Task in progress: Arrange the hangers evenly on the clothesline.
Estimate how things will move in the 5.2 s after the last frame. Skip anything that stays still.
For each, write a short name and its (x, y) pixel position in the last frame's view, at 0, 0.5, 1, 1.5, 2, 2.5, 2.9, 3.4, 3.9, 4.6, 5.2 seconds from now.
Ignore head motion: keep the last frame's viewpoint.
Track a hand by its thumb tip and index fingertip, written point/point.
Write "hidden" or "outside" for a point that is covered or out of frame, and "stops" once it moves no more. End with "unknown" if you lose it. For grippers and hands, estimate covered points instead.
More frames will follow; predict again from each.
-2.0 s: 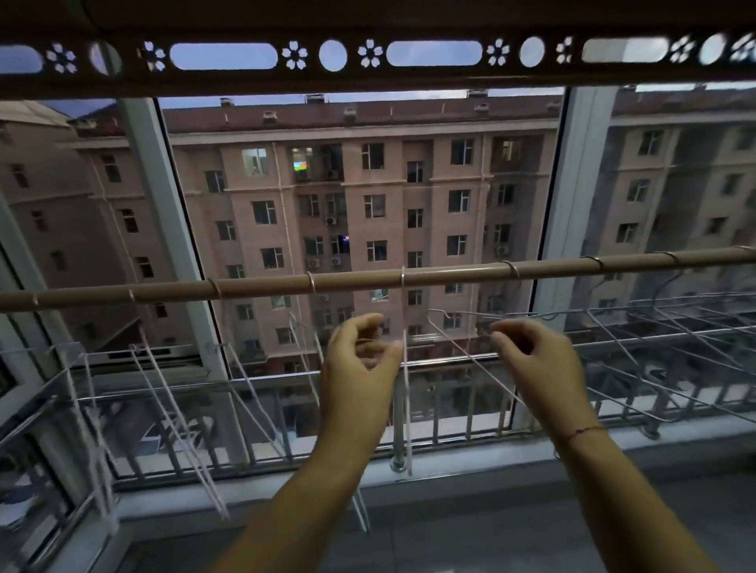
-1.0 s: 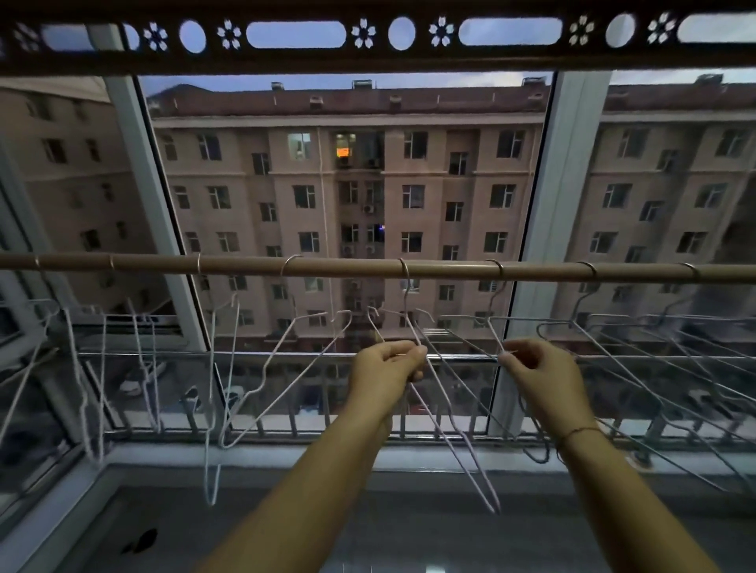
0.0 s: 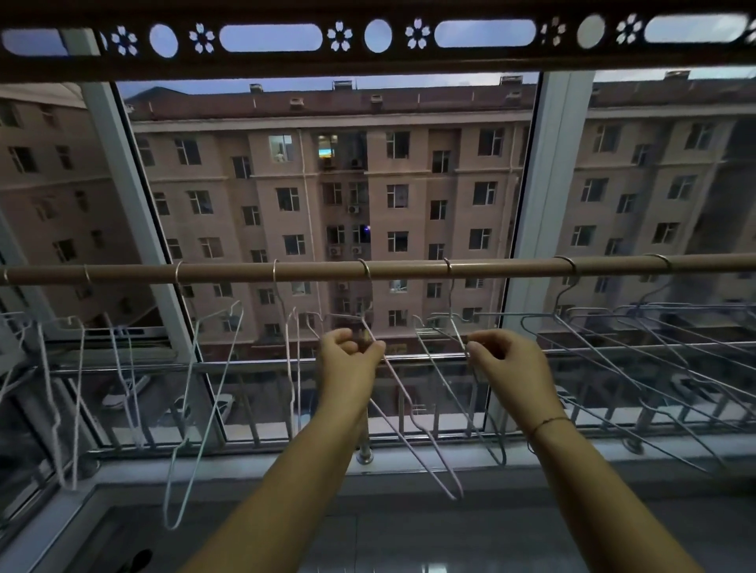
pale green wire hanger: (614, 378) (578, 363) (644, 383) (639, 381) (582, 377) (584, 387) (584, 387) (584, 387) (584, 387) (584, 387) hidden
blue-gray wire hanger: hidden (748, 366) (704, 362) (658, 368) (607, 366) (599, 368) (578, 376) stops
left hand: (378, 340)/(356, 329) (524, 304)/(535, 290) (616, 339)/(598, 336) (608, 338)/(615, 339) (565, 336)/(543, 330) (732, 305)/(739, 293) outside outside (744, 338)/(735, 334) outside/(752, 291) outside
right hand: (471, 341)/(465, 333) (628, 318)/(624, 309) (699, 346)/(690, 331) (665, 347)/(656, 343) (641, 343)/(630, 340) outside outside outside outside outside outside

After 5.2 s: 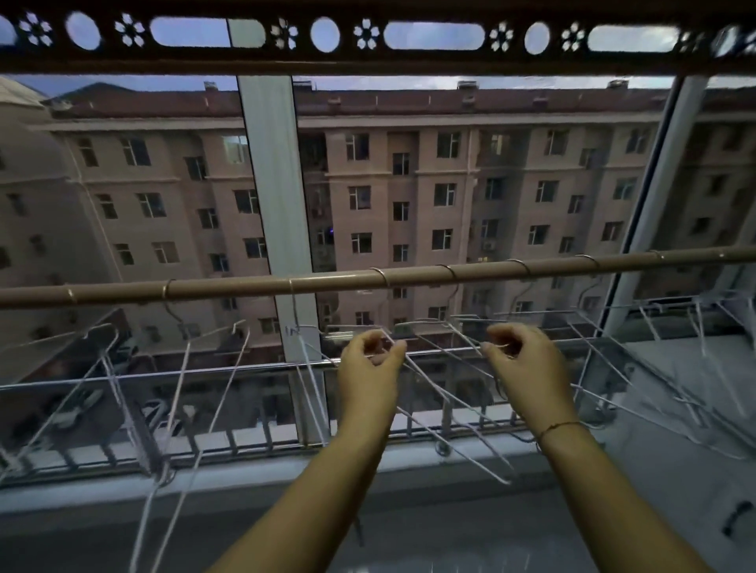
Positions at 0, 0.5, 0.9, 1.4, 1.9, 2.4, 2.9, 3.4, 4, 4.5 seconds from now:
white wire hanger: (189, 419) (309, 417) (260, 422) (221, 420) (184, 394) (184, 394) hidden hidden hidden hidden
dark gray wire hanger: (317, 402) (404, 399) (366, 393) (342, 395) (257, 411) (391, 398) hidden hidden hidden hidden
pinkish white wire hanger: (419, 396) (471, 372) (471, 372) (471, 372) (471, 372) (527, 386) (500, 367) (500, 367) hidden hidden
light blue wire hanger: (467, 366) (508, 367) (508, 367) (508, 367) (454, 363) (575, 366) (513, 357) stops
white wire hanger: hidden hidden hidden hidden (528, 360) (528, 360) (528, 362) (374, 370) stops
white wire hanger: hidden hidden hidden hidden (603, 363) (603, 363) (616, 350) (588, 363) (690, 350) hidden
gray wire hanger: hidden hidden hidden hidden hidden hidden (663, 336) (591, 358) (619, 347) (619, 347)
gray wire hanger: hidden hidden hidden hidden hidden hidden hidden (677, 335) (750, 335) (724, 353)
pale lavender wire hanger: hidden hidden hidden hidden hidden hidden hidden (720, 345) outside outside
left hand: (400, 337)/(386, 324) (303, 353)/(294, 353) (255, 355)/(268, 362) (219, 351)/(229, 354) (267, 328)/(241, 314) (489, 337)/(458, 316) (558, 322)/(538, 302) (607, 311)/(591, 296) outside outside
right hand: (487, 340)/(487, 329) (411, 371)/(411, 369) (374, 369)/(369, 370) (348, 365)/(342, 365) (430, 340)/(425, 332) (549, 356)/(550, 350) (619, 333)/(617, 333) (614, 344)/(610, 338) outside outside

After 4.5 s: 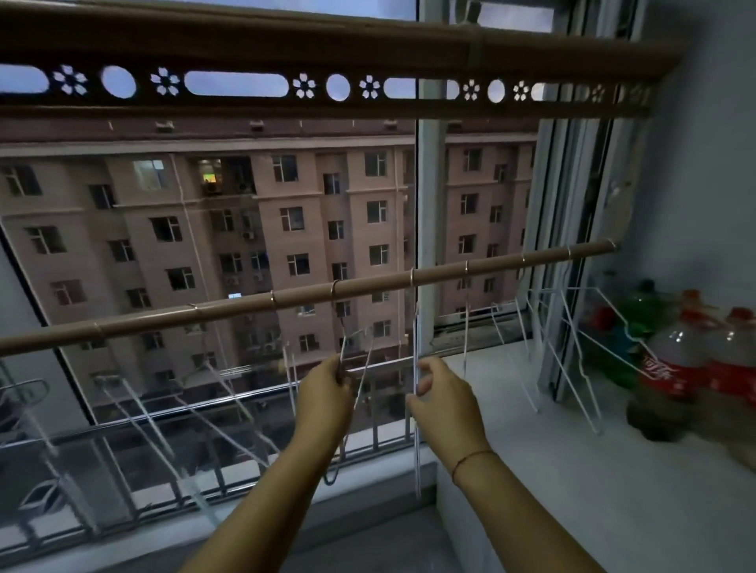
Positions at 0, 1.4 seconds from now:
pale lavender wire hanger: (416, 396) (431, 369)
white wire hanger: (465, 348) (479, 356)
mint wire hanger: (520, 348) (544, 355)
left hand: (345, 375)/(353, 360) (501, 352)/(490, 346)
right hand: (411, 388)/(413, 360) (551, 338)/(543, 334)

